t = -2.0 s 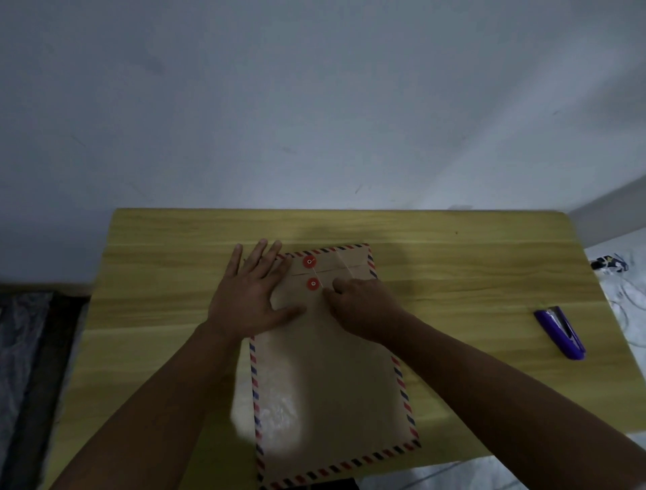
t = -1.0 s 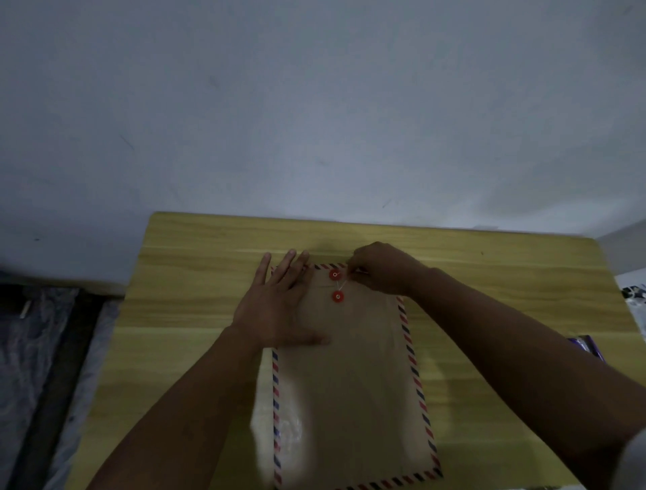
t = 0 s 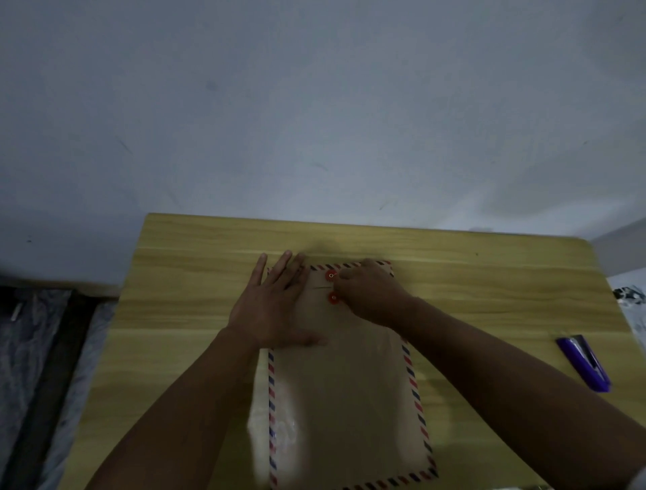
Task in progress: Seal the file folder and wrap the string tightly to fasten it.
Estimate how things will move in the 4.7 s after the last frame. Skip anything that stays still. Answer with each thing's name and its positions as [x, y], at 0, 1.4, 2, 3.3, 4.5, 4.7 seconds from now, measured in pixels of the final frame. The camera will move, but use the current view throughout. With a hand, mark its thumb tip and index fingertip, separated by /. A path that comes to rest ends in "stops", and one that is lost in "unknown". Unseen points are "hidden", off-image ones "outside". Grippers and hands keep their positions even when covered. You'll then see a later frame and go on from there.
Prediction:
thin white fastening string: [332, 288] [336, 310] [330, 295] [339, 284] [342, 301] [350, 298]
right hand: [346, 295]/[342, 293] [339, 341]/[336, 332] [341, 282]/[336, 276] [339, 268]/[350, 268] [356, 325]/[357, 324] [364, 319]/[365, 319]

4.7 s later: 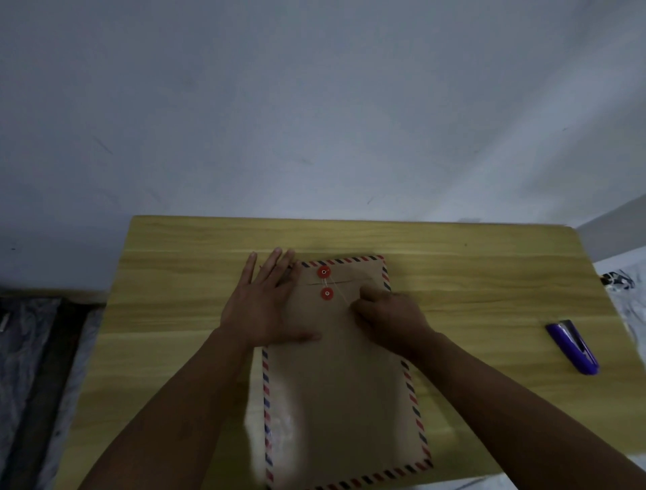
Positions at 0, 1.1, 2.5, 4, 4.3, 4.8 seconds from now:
thin white fastening string: [341, 293] [332, 283] [323, 284] [338, 321] stops
left hand: [319, 335]/[299, 258] [320, 333]/[301, 259] [318, 334]/[301, 262] [322, 335]/[305, 274] [322, 352]/[296, 307] [323, 402]/[306, 355]
right hand: [356, 313]/[357, 313] [350, 280]/[351, 279] [319, 301]/[322, 302] [354, 363]/[352, 352] [353, 413]/[356, 373] [386, 390]/[427, 353]

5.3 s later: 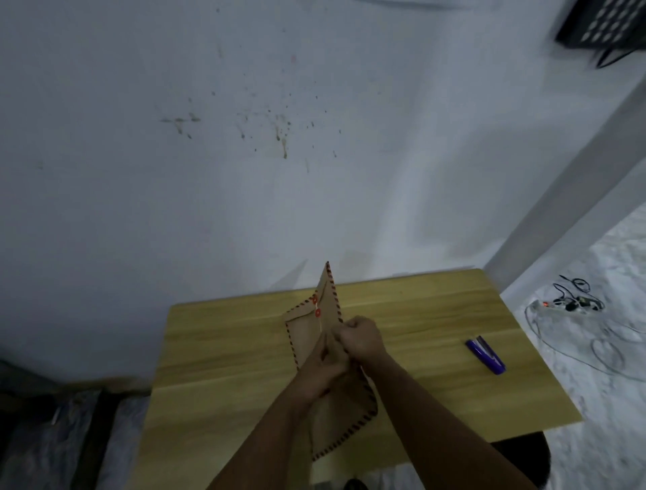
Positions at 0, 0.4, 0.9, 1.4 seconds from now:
brown file envelope with striped border: [329, 364] [322, 340] [330, 378] [330, 368]
left hand: [355, 361]/[339, 329] [311, 365]/[315, 342] [304, 400]/[297, 384] [318, 388]/[293, 362]
right hand: [336, 331]/[344, 336] [343, 311]/[353, 312] [361, 371]/[364, 353] [344, 374]/[357, 344]

